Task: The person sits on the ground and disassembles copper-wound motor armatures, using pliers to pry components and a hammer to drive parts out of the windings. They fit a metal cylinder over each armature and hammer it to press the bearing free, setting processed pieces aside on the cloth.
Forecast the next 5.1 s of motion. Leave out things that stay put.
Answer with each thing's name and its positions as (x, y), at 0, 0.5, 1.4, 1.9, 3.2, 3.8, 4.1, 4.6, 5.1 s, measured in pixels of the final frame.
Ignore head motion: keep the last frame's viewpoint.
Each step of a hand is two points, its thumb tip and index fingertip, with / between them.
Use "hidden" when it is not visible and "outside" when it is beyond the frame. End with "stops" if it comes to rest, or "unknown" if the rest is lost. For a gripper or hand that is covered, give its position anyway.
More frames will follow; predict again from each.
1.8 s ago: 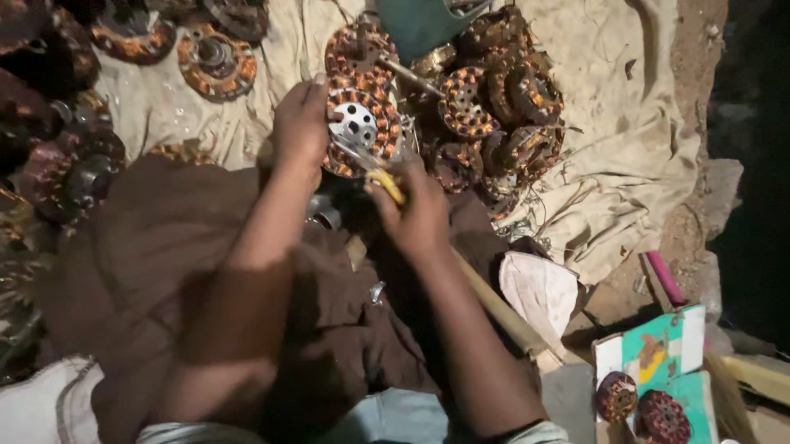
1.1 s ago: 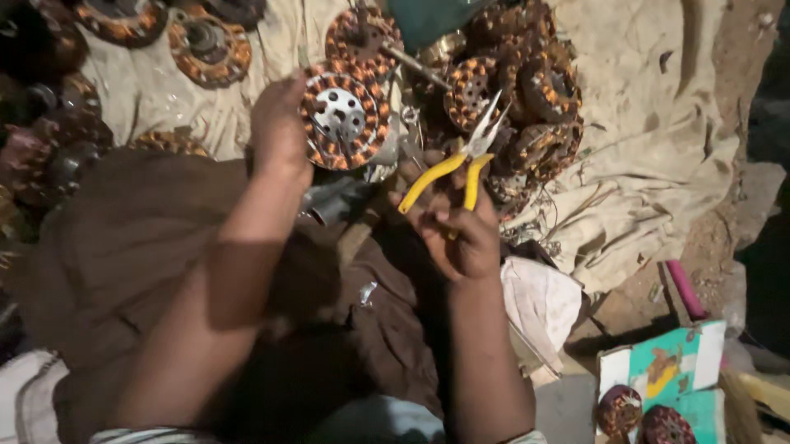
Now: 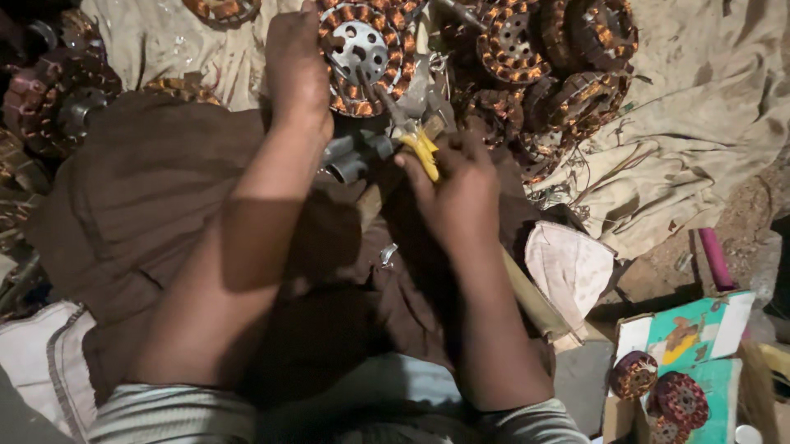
large copper-wound stator with perforated silver centre: (360, 54) (365, 50) (384, 47) (385, 35) (380, 45) (367, 40) (365, 45) (396, 56) (407, 151)
yellow-handled pliers: (410, 133) (419, 116) (456, 86) (414, 98) (398, 123) (552, 93) (436, 102) (515, 159) (481, 146)
left hand: (307, 8)/(313, 29) (316, 8)/(323, 26) outside/(335, 8) outside (320, 1)/(333, 2) outside/(332, 10) outside/(333, 4) (416, 65)/(403, 14) (407, 119)/(403, 93)
right hand: (400, 160)/(428, 153) (448, 179)/(445, 128) (446, 112)/(432, 96) (445, 139)/(447, 124) (422, 168)/(434, 145) (492, 157)/(509, 118) (441, 154)/(455, 112) (478, 183)/(483, 168) (443, 175)/(444, 159)

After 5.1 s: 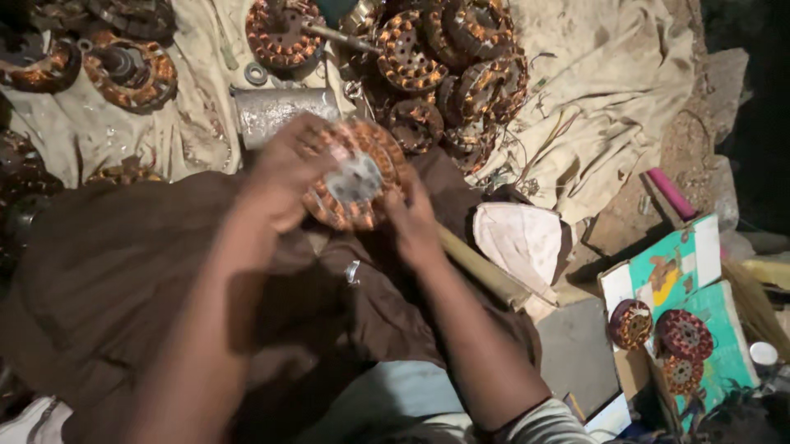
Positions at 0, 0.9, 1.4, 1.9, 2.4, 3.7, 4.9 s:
large copper-wound stator with perforated silver centre: (354, 176) (422, 25) stops
yellow-handled pliers: (413, 154) (344, 148) (344, 148) (344, 148) (353, 148) (371, 151) (326, 166)
thin steel shaft: (342, 39) (342, 39) (359, 75) (376, 107) (282, 138) (290, 150) (289, 168)
left hand: (339, 149)/(331, 127) (214, 141)/(209, 134) (260, 142)/(252, 136) (287, 138)/(331, 173) (301, 152)/(270, 105) (287, 159)/(302, 134) (284, 174)/(295, 167)
right hand: (386, 189)/(387, 174) (375, 108)/(363, 73) (349, 51)/(354, 46) (372, 128)/(380, 112) (363, 154)/(364, 126) (367, 202)/(354, 162) (344, 199)/(346, 178)

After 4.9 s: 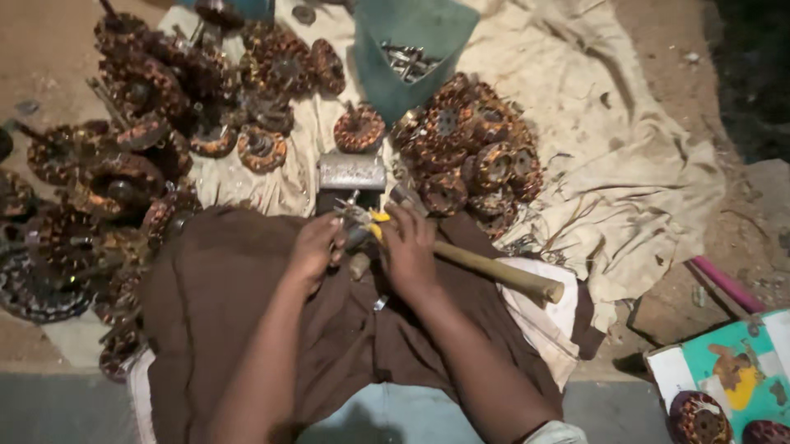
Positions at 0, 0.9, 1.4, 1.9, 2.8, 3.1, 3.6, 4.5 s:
yellow-handled pliers: (372, 220) (435, 198) (425, 206) (405, 220) (396, 212) stops
thin steel shaft: (344, 212) (343, 210) (360, 256) hidden hidden hidden hidden hidden
small copper-wound armature with shaft and bearing: (262, 147) (262, 147) (262, 147) (262, 147) (262, 147) (262, 152) (270, 153) (261, 127)
left hand: (340, 219)/(349, 218) (340, 217)/(345, 207) (358, 256)/(362, 250) (410, 181)/(389, 161) (257, 144)/(235, 135) (269, 150)/(239, 134) (262, 135)/(249, 119) (200, 113)/(258, 92)
right hand: (381, 242)/(384, 224) (423, 217)/(410, 212) (423, 213)/(412, 217) (401, 235)/(406, 234) (411, 216)/(415, 209) (405, 196)/(407, 194) (407, 211)/(405, 195) (402, 211)/(408, 195)

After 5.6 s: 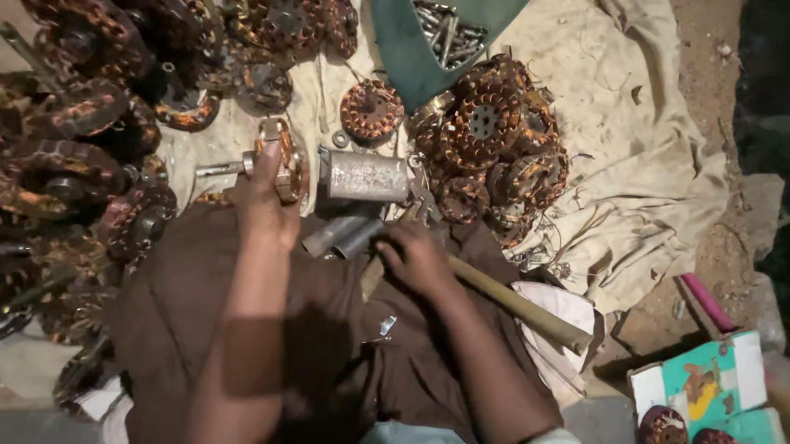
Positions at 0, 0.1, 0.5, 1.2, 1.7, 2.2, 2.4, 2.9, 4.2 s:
small copper-wound armature with shaft and bearing: (281, 163) (287, 161) (298, 156) (344, 188) (395, 200) (396, 180) (397, 181) (396, 169) (398, 157)
short grey steel pipe: (358, 238) (358, 238) (349, 252) (405, 199) hidden hidden hidden hidden hidden
large hammer with long wooden handle: (504, 297) (504, 297) (504, 297) (504, 297) (504, 297) (504, 297) (504, 297) (531, 313) (581, 243)
left hand: (270, 150)/(271, 144) (281, 147)/(282, 141) (268, 152)/(295, 129) (330, 198)/(349, 156) (405, 239)/(390, 165) (417, 221)/(397, 145) (415, 213)/(394, 145) (420, 228)/(400, 128) (419, 198)/(395, 115)
right hand: (380, 241)/(389, 224) (372, 234)/(391, 219) (355, 264)/(354, 238) (390, 218)/(439, 184) (374, 233)/(386, 198) (371, 204)/(378, 167) (365, 208)/(371, 171) (432, 267)/(442, 240) (486, 160)/(544, 78)

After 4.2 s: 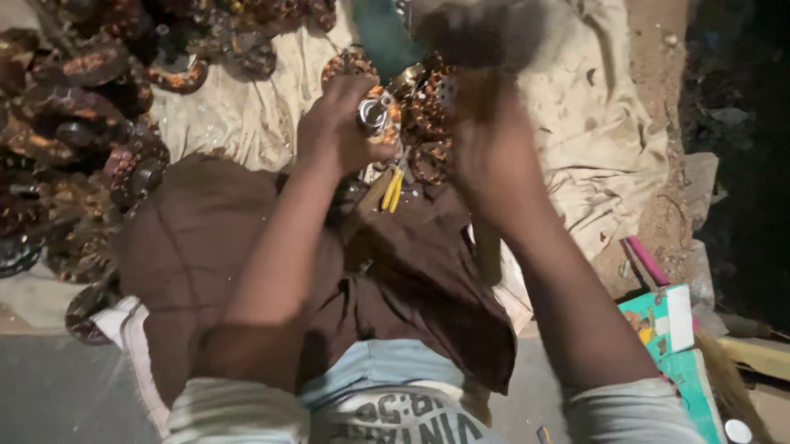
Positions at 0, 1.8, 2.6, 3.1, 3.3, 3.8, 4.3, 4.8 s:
large hammer with long wooden handle: (485, 130) (483, 134) (512, 166) (461, 181) (547, 132) (515, 184) (464, 185) (443, 177)
left hand: (392, 155)/(370, 79) (394, 150)/(365, 74) (387, 141)/(361, 71) (389, 148)/(368, 73) (386, 145)/(357, 74) (386, 140)/(359, 71) (390, 145)/(359, 69) (385, 153)/(358, 77)
right hand: (437, 98)/(480, 33) (470, 109)/(468, 94) (494, 122)/(506, 70) (423, 128)/(430, 80) (555, 99)/(564, 39) (492, 123)/(490, 88) (438, 126)/(434, 114) (414, 133)/(432, 89)

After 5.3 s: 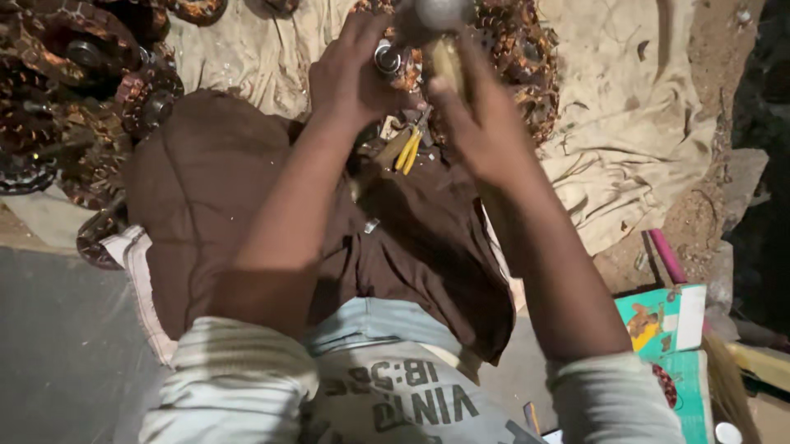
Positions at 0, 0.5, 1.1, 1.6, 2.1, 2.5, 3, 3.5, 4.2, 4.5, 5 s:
small copper-wound armature with shaft and bearing: (389, 60) (392, 57) (395, 57) (397, 59) (389, 65) (371, 86) (378, 191) (357, 206) (381, 240) (380, 242) (399, 213)
large hammer with long wooden handle: (463, 117) (496, 99) (484, 106) (474, 120) (479, 234) (427, 206) stops
left hand: (415, 106)/(386, 19) (418, 107)/(388, 13) (425, 105)/(387, 16) (418, 104)/(393, 14) (403, 120)/(392, 22) (390, 119)/(366, 39) (402, 231)/(374, 152) (320, 182)/(351, 167) (381, 242)/(355, 223) (365, 225)/(348, 226) (384, 218)/(383, 187)
right hand: (473, 68)/(504, 22) (468, 71)/(490, 20) (454, 90)/(480, 17) (473, 86)/(520, 30) (476, 197)/(513, 167) (435, 191)/(462, 166) (411, 213)/(424, 181) (375, 243)/(384, 223) (389, 220)/(367, 212) (392, 225)/(377, 211) (404, 216)/(383, 219)

